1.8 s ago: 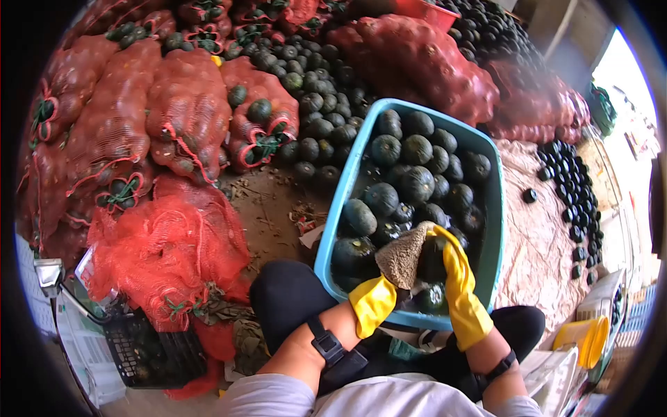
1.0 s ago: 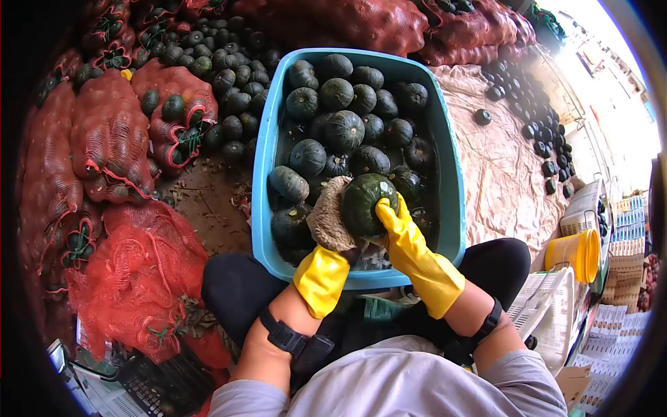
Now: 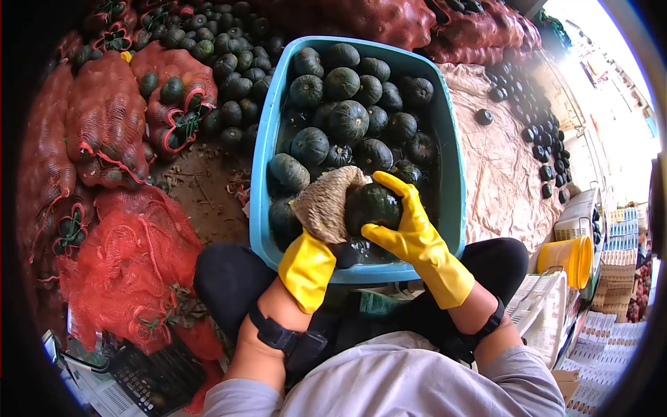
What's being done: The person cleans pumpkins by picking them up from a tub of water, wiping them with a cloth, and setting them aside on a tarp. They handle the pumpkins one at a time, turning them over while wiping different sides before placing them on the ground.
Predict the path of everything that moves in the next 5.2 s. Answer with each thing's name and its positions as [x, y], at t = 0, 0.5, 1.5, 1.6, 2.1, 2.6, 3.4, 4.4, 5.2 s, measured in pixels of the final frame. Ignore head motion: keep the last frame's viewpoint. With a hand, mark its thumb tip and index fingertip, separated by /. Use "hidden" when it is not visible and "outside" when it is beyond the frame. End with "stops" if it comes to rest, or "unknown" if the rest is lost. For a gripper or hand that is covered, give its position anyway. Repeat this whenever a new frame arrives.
beige wiping cloth: [326, 203] [350, 213] [329, 203] [327, 209] [332, 207] [357, 218] [347, 205] [329, 197] [344, 212]
dark green pumpkin: [372, 211] [385, 193] [480, 154] [536, 124] hidden hidden hidden hidden hidden
dark green pumpkin: [373, 156] [373, 156] [373, 156] [373, 156] [369, 154] [390, 199] [392, 208] [378, 204] [386, 186]
left hand: [380, 207]/[370, 188] [384, 208]/[374, 175] [367, 221]/[368, 192] [363, 222]/[367, 195] [352, 208]/[346, 189] [380, 188]/[406, 180] [379, 220]/[382, 177] [379, 205]/[369, 182] [391, 207]/[372, 170]
right hand: [367, 224]/[380, 175] [370, 204]/[405, 167] [490, 156]/[465, 142] [511, 145]/[495, 131] [354, 171]/[364, 137] [367, 204]/[383, 176] [384, 195]/[385, 176] [379, 201]/[376, 180] [375, 187]/[397, 164]

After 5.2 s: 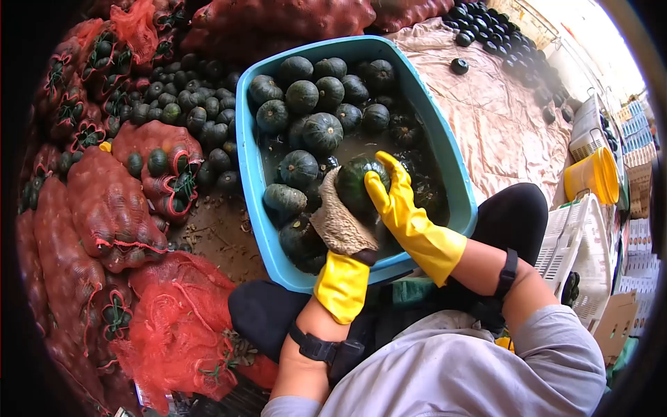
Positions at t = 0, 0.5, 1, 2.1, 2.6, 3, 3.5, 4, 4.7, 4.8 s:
beige wiping cloth: [340, 220] [328, 215] [310, 214] [335, 211] [345, 215] [336, 209] [316, 211] [327, 221] [314, 214] [329, 219]
dark green pumpkin: [363, 186] [374, 215] [506, 16] [511, 130] stops
dark green pumpkin: [395, 171] [395, 171] [395, 171] [368, 203] [378, 175] [373, 211] [360, 209] [357, 193] [350, 200] [348, 186]
left hand: [382, 200]/[354, 170] [371, 214]/[351, 182] [358, 221]/[351, 200] [389, 210]/[375, 172] [378, 198]/[350, 162] [376, 208]/[366, 181] [353, 193]/[337, 181] [352, 192]/[338, 179] [365, 193]/[347, 170] [346, 179]/[336, 162]
right hand: [361, 186]/[376, 154] [385, 187]/[359, 193] [444, 83]/[438, 74] [353, 209]/[360, 177] [362, 189]/[373, 152] [357, 221]/[352, 188] [363, 214]/[349, 183] [357, 210]/[362, 172] [359, 217]/[351, 173] [346, 206]/[359, 156]

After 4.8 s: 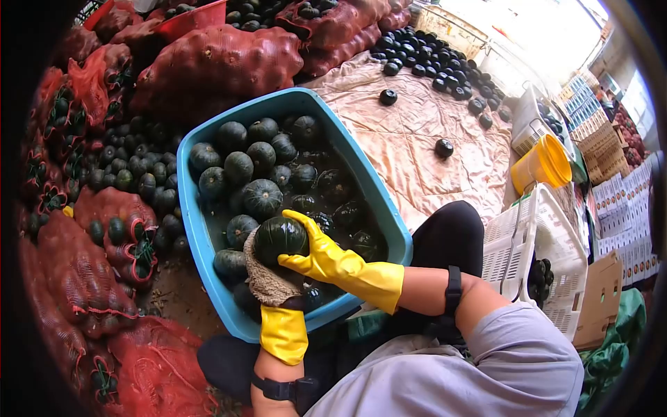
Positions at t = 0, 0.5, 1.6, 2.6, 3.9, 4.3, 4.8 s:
beige wiping cloth: [267, 275] [249, 273] [287, 271] [268, 266] [284, 278] [260, 273] [254, 269]
dark green pumpkin: [280, 242] [353, 199] hidden hidden hidden hidden hidden
green pumpkin with yellowish patches: [339, 277] [339, 277] [306, 225] [290, 240] [292, 233] [308, 251] [324, 265]
left hand: [274, 238]/[266, 222] [301, 301]/[289, 274] [323, 253]/[317, 235] [311, 253]/[276, 224] [324, 260]/[291, 227] [310, 260]/[287, 227] [304, 280]/[281, 261]
right hand: [278, 262]/[284, 214] [348, 195]/[347, 181] [289, 226]/[294, 202] [289, 248]/[282, 213] [284, 247]/[291, 207] [317, 243]/[297, 238] [319, 278]/[310, 258]

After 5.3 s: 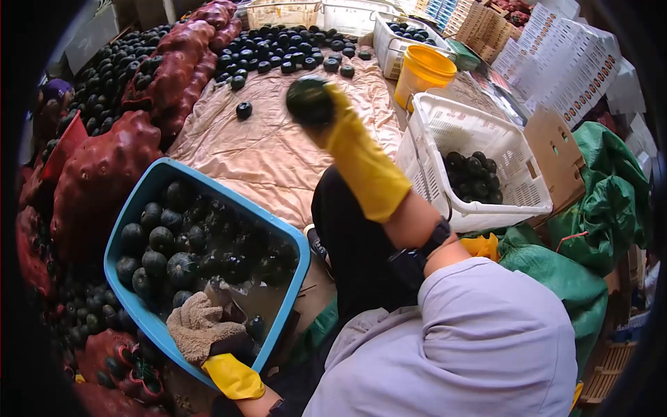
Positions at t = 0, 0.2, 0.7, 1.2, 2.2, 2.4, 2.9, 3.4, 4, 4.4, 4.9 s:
green pumpkin with yellowish patches: [311, 102] [469, 101] hidden hidden hidden hidden hidden hidden hidden hidden hidden
small dark green pumpkin: hidden hidden [235, 276] [197, 305] [206, 318] [205, 304] [223, 231] hidden hidden hidden hidden
small dark green pumpkin: hidden hidden hidden hidden hidden hidden [223, 269] [250, 248] [217, 315] [207, 305] [209, 315]
left hand: [227, 323]/[205, 303] [227, 321]/[205, 302] [230, 318]/[211, 300] [184, 304]/[191, 285] [213, 308]/[191, 298] [213, 298]/[194, 300] [225, 320]/[208, 318] [237, 325]/[221, 312] [217, 289]/[211, 289] [190, 300]/[200, 282] [188, 304]/[197, 280]
right hand: [330, 84]/[313, 87] [416, 72]/[403, 67] [248, 285]/[234, 273] [192, 320]/[181, 291] [213, 334]/[189, 314] [200, 301]/[196, 284] [231, 227]/[219, 223] [259, 266]/[240, 244] [212, 334]/[192, 308] [202, 317]/[185, 294] [204, 328]/[184, 298]

